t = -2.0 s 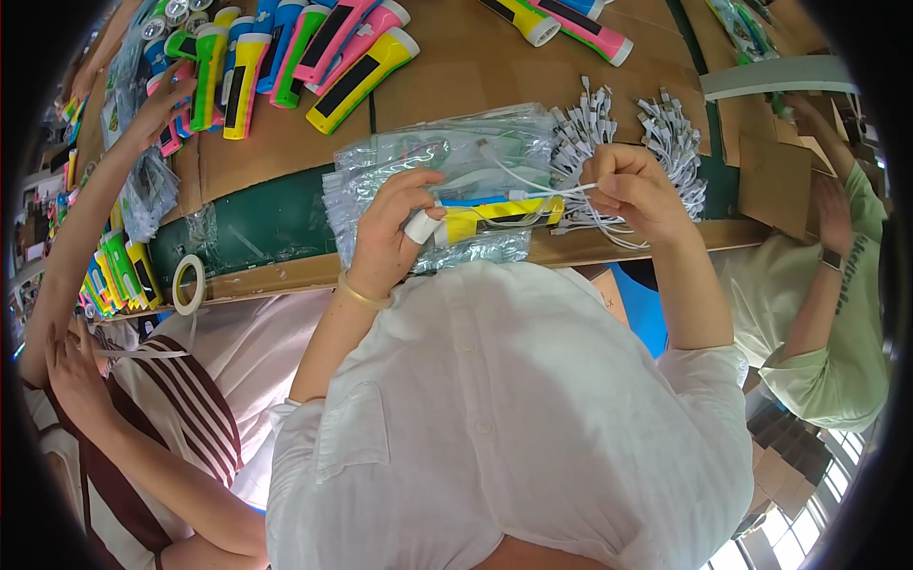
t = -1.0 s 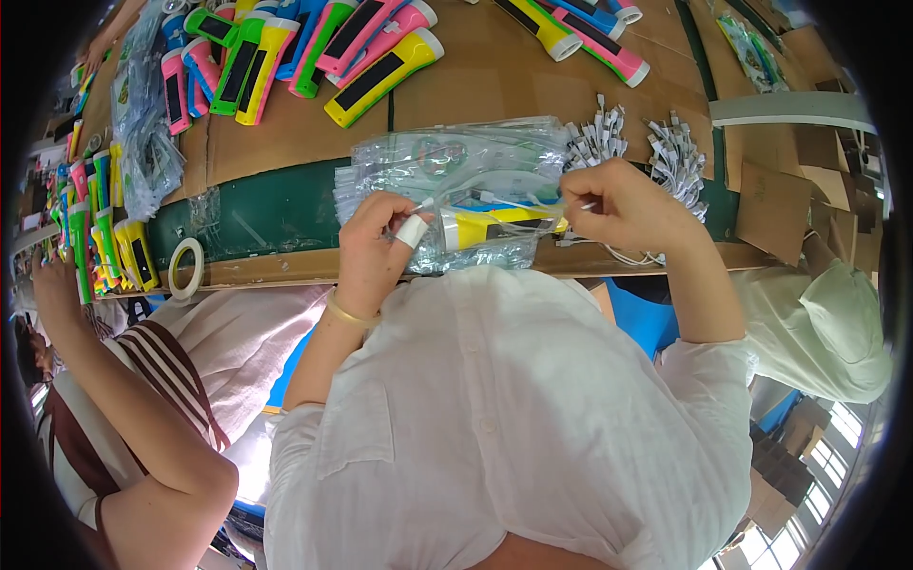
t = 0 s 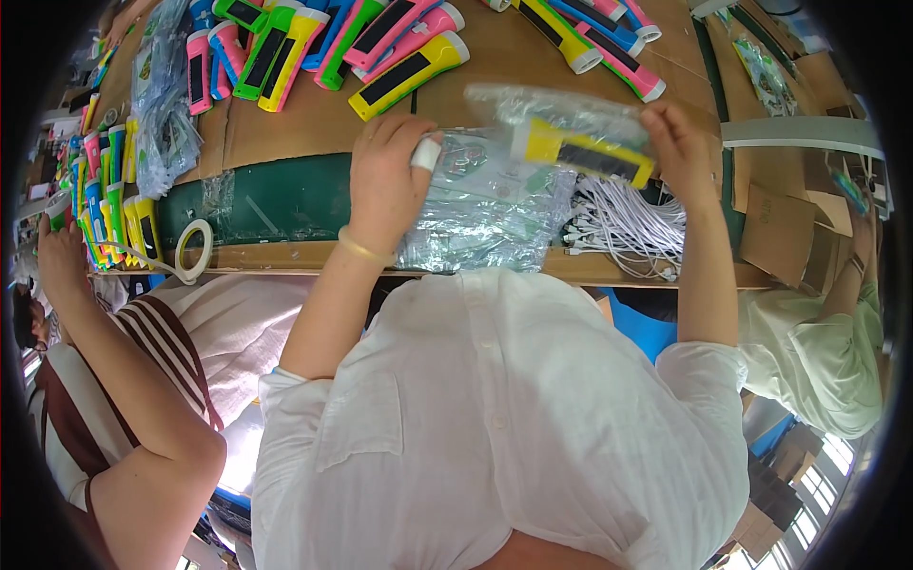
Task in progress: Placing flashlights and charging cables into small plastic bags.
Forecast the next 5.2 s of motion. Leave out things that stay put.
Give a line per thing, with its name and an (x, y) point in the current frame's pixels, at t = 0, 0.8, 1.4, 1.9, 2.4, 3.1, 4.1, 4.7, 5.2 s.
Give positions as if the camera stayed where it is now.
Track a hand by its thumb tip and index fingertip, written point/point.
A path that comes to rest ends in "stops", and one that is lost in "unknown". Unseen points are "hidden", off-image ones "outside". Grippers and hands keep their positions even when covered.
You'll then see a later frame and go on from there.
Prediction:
yellow and green flashlight: (556, 34) (556, 34) (556, 34) (556, 34) (562, 89) (517, 188) (534, 224) (537, 224) (530, 222)
clear plastic bag: (485, 192) (481, 185) (480, 185) (507, 179) (514, 184) (500, 202) (524, 198) stops
white charging cable: hidden hidden hidden hidden hidden hidden (640, 192) (750, 162) (581, 190)
left hand: (433, 140)/(430, 129) (464, 146)/(467, 133) (435, 159)/(434, 141) (442, 182)/(456, 172) (469, 210)/(477, 203) (466, 217)/(468, 209) (448, 207)/(442, 201) (472, 220)/(464, 209) (469, 218)/(465, 203)
right hand: (646, 115)/(642, 117) (502, 149)/(497, 135) (482, 157)/(464, 147) (571, 76)/(580, 55) (609, 138)/(602, 88) (525, 198)/(523, 161) (633, 204)/(636, 190) (749, 170)/(737, 173) (599, 195)/(609, 201)

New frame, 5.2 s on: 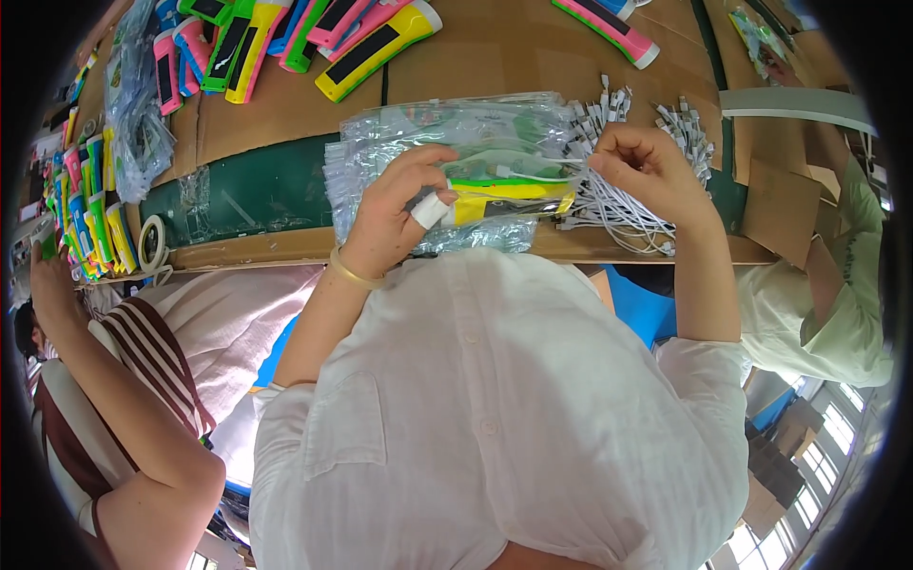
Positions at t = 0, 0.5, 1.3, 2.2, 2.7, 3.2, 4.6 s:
yellow and green flashlight: (508, 199) (464, 215) (625, 88) (763, 44) stops
pink and green flashlight: (608, 28) (608, 28) (608, 28) (608, 28) (608, 28) (608, 28) (532, 140)
clear plastic bag: (502, 177) (453, 191) (613, 66) (779, 45) stops
left hand: (450, 197)/(444, 181) (432, 194)/(433, 180) (426, 94)/(423, 83) (434, 109)/(441, 92) (442, 125)/(442, 115) (397, 148)/(396, 129) (434, 186)/(445, 175)
right hand: (590, 167)/(602, 173) (467, 199)/(460, 171) (691, 76)/(686, 74) (471, 108)/(470, 97) (485, 112)/(477, 107) (449, 134)/(421, 128) (585, 163)/(560, 103)

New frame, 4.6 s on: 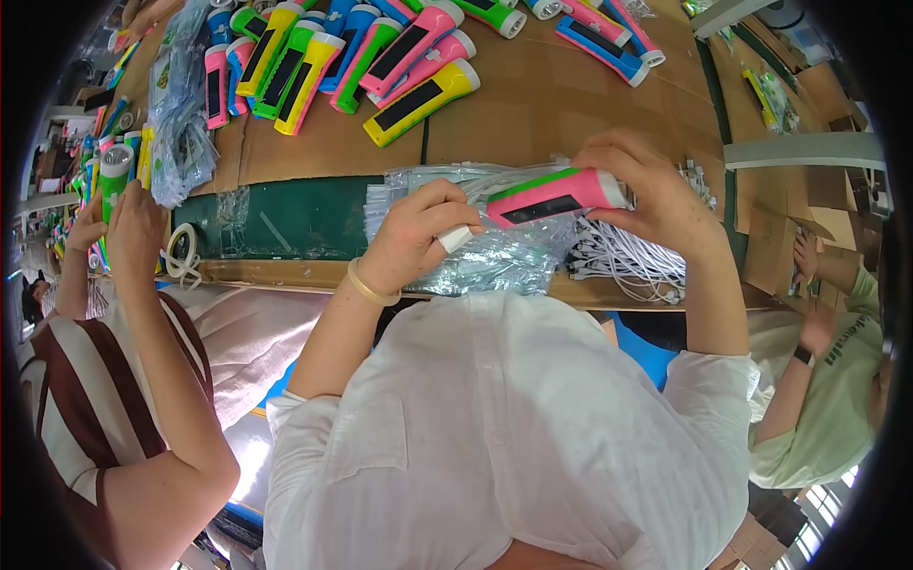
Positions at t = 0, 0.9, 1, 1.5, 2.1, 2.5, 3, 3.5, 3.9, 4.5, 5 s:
pink and green flashlight: (553, 197) (485, 220) (512, 218) (514, 219) (510, 219) (506, 217) (475, 220) (489, 226) (511, 234) (696, 78) hidden
clear plastic bag: (499, 217) (499, 211) (506, 209) (512, 205) (515, 203) (515, 201) (486, 211) (489, 211) (515, 215) (703, 74) hidden
white charging cable: hidden hidden hidden (717, 229) (700, 120) (566, 178) hidden hidden hidden hidden hidden
left hand: (467, 232)/(478, 224) (447, 207)/(446, 199) (441, 204)/(437, 195) (454, 218)/(451, 206) (456, 215)/(453, 203) (454, 215)/(450, 202) (424, 211)/(424, 197) (422, 223)/(420, 213) (474, 208)/(460, 195) (480, 218)/(475, 202) (485, 196)/(484, 172)
right hand: (598, 218)/(580, 165) (504, 230)/(491, 209) (575, 200)/(573, 178) (718, 202)/(715, 202) (709, 126)/(705, 137) (607, 184)/(616, 192) (484, 219)/(482, 188) (522, 214)/(523, 202) (566, 212)/(567, 202) (734, 96)/(735, 96) (520, 181)/(515, 164)

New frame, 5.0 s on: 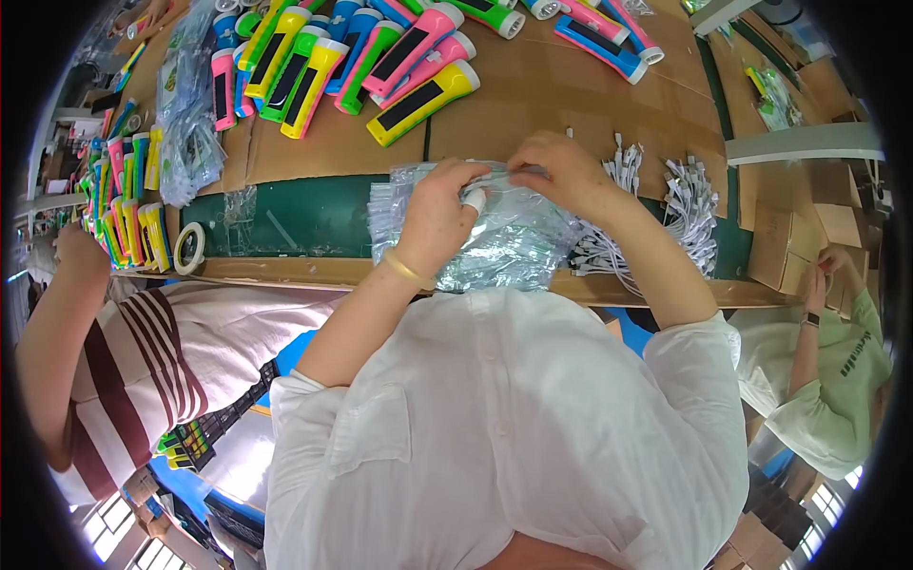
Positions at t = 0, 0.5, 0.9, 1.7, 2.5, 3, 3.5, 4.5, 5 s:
yellow and green flashlight: (421, 104) (421, 104) (421, 104) (418, 107) (555, 201) (513, 219) (520, 229) (511, 232) (479, 245)
clear plastic bag: (496, 214) (486, 208) (480, 217) (502, 211) (504, 216) (493, 224) (514, 206) (507, 209) (481, 228)
white charging cable: hidden hidden hidden hidden hidden hidden (615, 201) (550, 201) hidden
left hand: (484, 194)/(483, 170) (439, 193)/(440, 177) (434, 199)/(431, 187) (466, 247)/(486, 244) (473, 238)/(478, 231) (470, 241)/(472, 233) (452, 217)/(448, 212) (452, 231)/(443, 218) (436, 227)/(438, 214)
right hand: (518, 179)/(513, 162) (516, 177)/(516, 166) (469, 201)/(450, 187) (459, 96)/(456, 68) (589, 225)/(573, 157) (537, 237)/(524, 204) (616, 202)/(621, 200) (589, 199)/(601, 205) (457, 228)/(458, 214)

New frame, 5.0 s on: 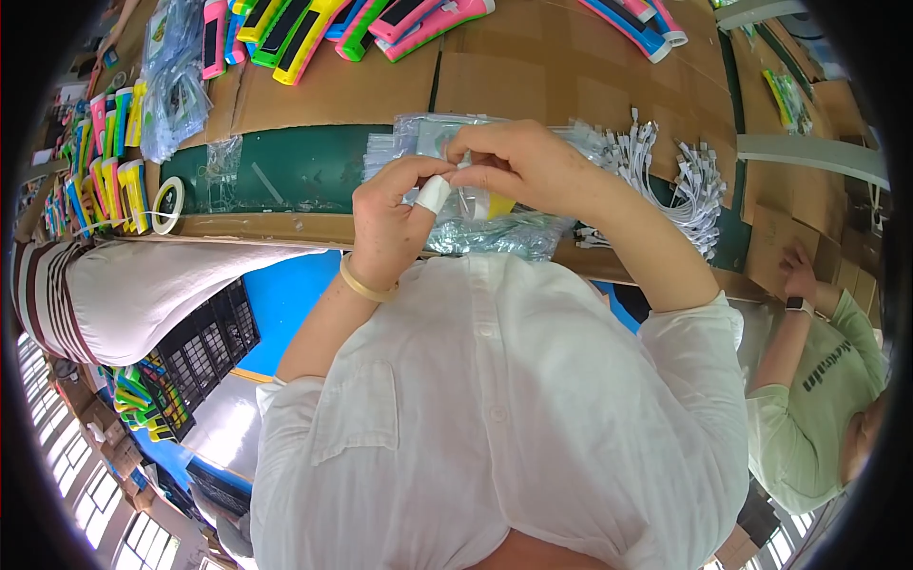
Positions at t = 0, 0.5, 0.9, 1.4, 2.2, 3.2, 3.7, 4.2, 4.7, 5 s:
yellow and green flashlight: (494, 204) (530, 172) (612, 79) (781, 104) stops
blue and pink flashlight: (628, 27) (628, 27) (628, 27) (628, 27) (628, 27) (628, 27) (627, 18) (592, 64) (556, 165) (541, 212)
clear plastic bag: (499, 185) (508, 153) (616, 67) (785, 100) stops
clear plastic bag: hidden hidden (507, 177) (507, 177) (508, 192) (519, 178) (534, 175) (531, 177) (510, 200) (512, 182)
left hand: (441, 182)/(444, 168) (440, 140)/(438, 130) (460, 162)/(468, 141) (484, 191)/(487, 171) (489, 193)/(494, 172) (471, 188)/(478, 170) (456, 244)/(498, 238) (463, 215)/(483, 209) (477, 203)/(486, 196) (476, 221)/(477, 215)
right hand: (465, 185)/(466, 170) (590, 144)/(586, 142) (676, 88)/(661, 85) (641, 90)/(636, 76) (530, 184)/(528, 170) (514, 185)/(506, 173) (633, 40)/(644, 34) (608, 124)/(608, 87) (531, 194)/(534, 127) (534, 233)/(513, 197)

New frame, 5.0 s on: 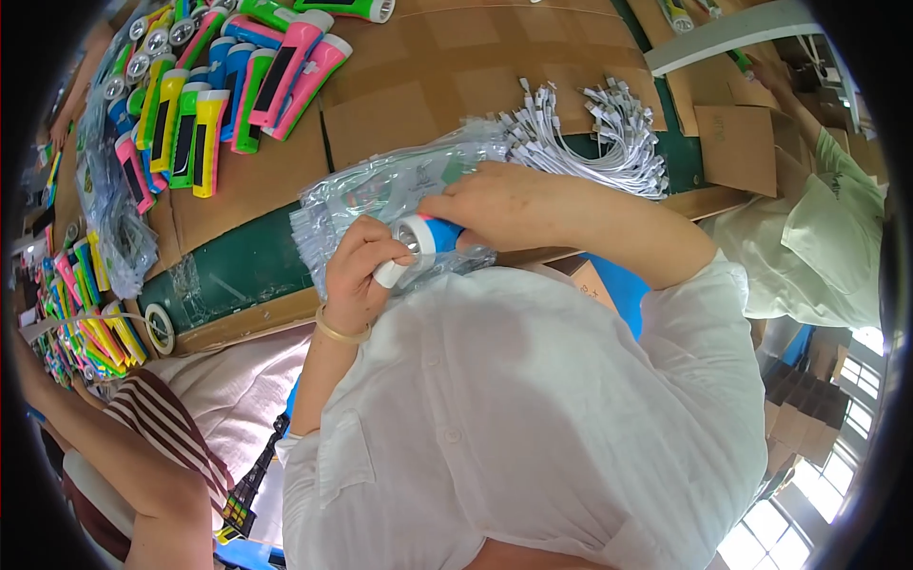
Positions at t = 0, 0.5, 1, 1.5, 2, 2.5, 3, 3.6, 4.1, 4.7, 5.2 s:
blue and pink flashlight: (435, 234) (462, 227) (450, 233) (437, 240) (426, 241) (424, 241) (421, 246) (396, 264) (511, 100) outside outside
clear plastic bag: (421, 207) (441, 201) (432, 204) (426, 203) (410, 207) (407, 206) (405, 213) (395, 224) (499, 84) outside outside
clear plastic bag: hidden hidden hidden hidden hidden hidden hidden hidden (425, 203) (407, 198) (399, 207)
white charging cable: hidden (561, 208) (599, 162) (598, 57) (546, 133) (534, 198) (462, 200) hidden hidden hidden hidden
left hand: (403, 256)/(401, 251) (388, 235)/(383, 230) (397, 240)/(387, 231) (402, 245)/(394, 234) (398, 240)/(389, 233) (395, 241)/(388, 232) (385, 241)/(373, 231) (379, 239)/(377, 227) (356, 177)/(349, 164) (371, 171)/(370, 162) (342, 200)/(337, 186)
right hand: (467, 243)/(434, 217) (564, 205)/(572, 195) (607, 164)/(606, 162) (599, 56)/(605, 52) (568, 127)/(567, 134) (553, 184)/(559, 179) (482, 203)/(491, 195) (403, 230)/(406, 217) (590, 58)/(586, 69) (403, 148)/(393, 132) (377, 178)/(360, 172)

